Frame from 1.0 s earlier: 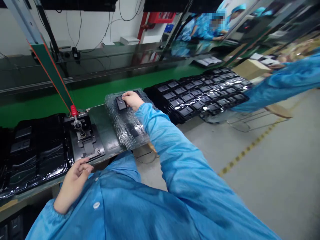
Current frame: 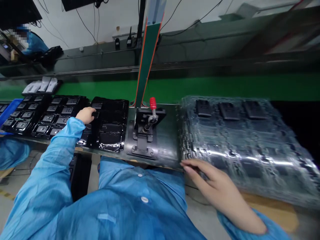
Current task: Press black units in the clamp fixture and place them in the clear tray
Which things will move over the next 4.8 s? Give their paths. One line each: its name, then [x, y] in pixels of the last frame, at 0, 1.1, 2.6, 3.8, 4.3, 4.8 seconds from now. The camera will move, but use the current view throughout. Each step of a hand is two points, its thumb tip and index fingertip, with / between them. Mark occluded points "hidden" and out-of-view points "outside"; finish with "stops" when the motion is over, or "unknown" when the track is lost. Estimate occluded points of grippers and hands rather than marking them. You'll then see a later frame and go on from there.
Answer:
black plastic unit: [94, 115] [134, 143] [143, 145] stops
red-handled clamp lever: [153, 103] [153, 103] [153, 103] [154, 123] [155, 118] [155, 113]
left hand: [93, 117]/[96, 111] [134, 149]/[132, 141] [141, 149]/[139, 139] [149, 127]/[150, 119] [161, 151]/[174, 147] [160, 154]/[168, 150]
right hand: [185, 167]/[180, 163] [135, 163]/[134, 148] [144, 151]/[144, 140] [167, 116]/[154, 127] unknown

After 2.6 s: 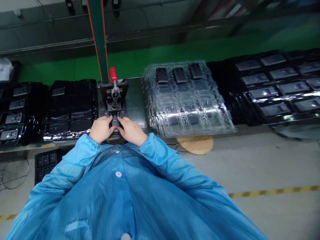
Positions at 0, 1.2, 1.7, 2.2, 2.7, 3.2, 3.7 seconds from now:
red-handled clamp lever: [114, 74] [110, 94] [111, 89] [111, 84] [111, 80] [114, 75] [114, 75]
left hand: [115, 127]/[113, 117] [103, 100]/[106, 91] [122, 123]/[132, 115] [123, 125]/[129, 120] [105, 111]/[106, 102] [112, 119]/[110, 117] [114, 120]/[110, 118]
right hand: [118, 128]/[117, 118] [118, 83]/[113, 100] unknown

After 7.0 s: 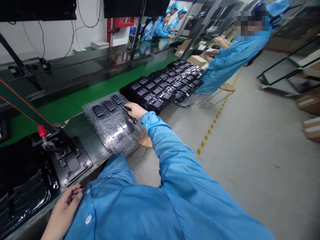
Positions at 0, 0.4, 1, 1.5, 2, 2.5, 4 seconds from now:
stack of clear plastic trays: [115, 124] [115, 124] [118, 125] [114, 120] [116, 120] [118, 119] [117, 115]
left hand: [83, 191]/[81, 185] [104, 173]/[104, 166] [119, 158]/[121, 148] [112, 147]/[111, 135] [119, 154]/[120, 143] [120, 150]/[102, 136] [93, 178]/[95, 176]

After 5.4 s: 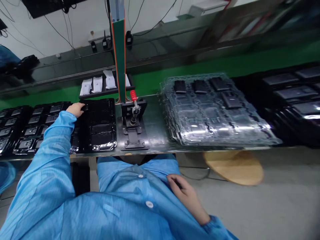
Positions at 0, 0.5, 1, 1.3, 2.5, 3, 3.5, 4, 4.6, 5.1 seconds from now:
black plastic unit: [84, 107] [97, 117] [133, 140] [134, 138] [136, 136] [136, 136] [136, 136] [136, 136] [135, 135] [147, 148]
left hand: [83, 112]/[85, 105] [98, 121]/[96, 113] [133, 144]/[129, 137] [133, 145]/[130, 136] [126, 147]/[127, 145] [153, 138]/[157, 129] [145, 141]/[148, 136] [133, 139]/[130, 133] [135, 135]/[130, 133] [146, 147]/[139, 140]
right hand: [168, 178]/[167, 181] [150, 165]/[147, 166] [135, 156]/[132, 141] [137, 148]/[134, 136] [137, 86]/[131, 91] [138, 140]/[131, 140] [122, 145]/[123, 142] [165, 130]/[163, 120] [137, 140]/[137, 134] [149, 144]/[148, 140]

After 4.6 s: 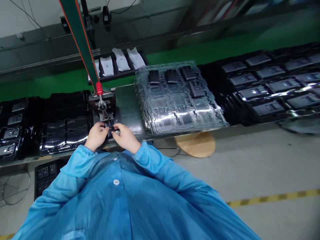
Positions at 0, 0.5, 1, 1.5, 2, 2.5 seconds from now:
black plastic unit: [110, 128] [118, 141] [140, 143] [182, 89] [177, 91] [181, 96]
left hand: [110, 128]/[106, 126] [117, 140]/[112, 133] [134, 145]/[128, 131] [120, 159]/[120, 152] [113, 162]/[114, 156] [69, 153]/[71, 160]
right hand: [113, 132]/[112, 127] [120, 137]/[120, 132] [149, 138]/[148, 133] [185, 84]/[185, 83] [183, 91]/[184, 84] [175, 123]/[174, 122]

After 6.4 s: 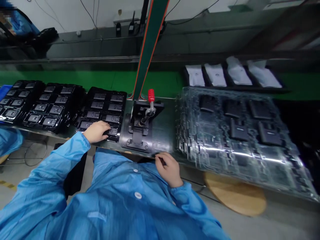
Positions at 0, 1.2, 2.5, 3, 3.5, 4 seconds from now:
black plastic unit: [110, 131] [132, 140] [137, 137] [137, 138] [138, 135] [138, 135]
left hand: [107, 136]/[112, 131] [131, 144]/[130, 137] [135, 143]/[135, 135] [135, 143]/[135, 134] [134, 158]/[140, 151] [134, 161]/[142, 152]
right hand: [157, 157]/[155, 158] [132, 155]/[132, 141] [142, 145]/[140, 134] [142, 145]/[140, 135] [173, 118]/[168, 112] [150, 99]/[150, 94]

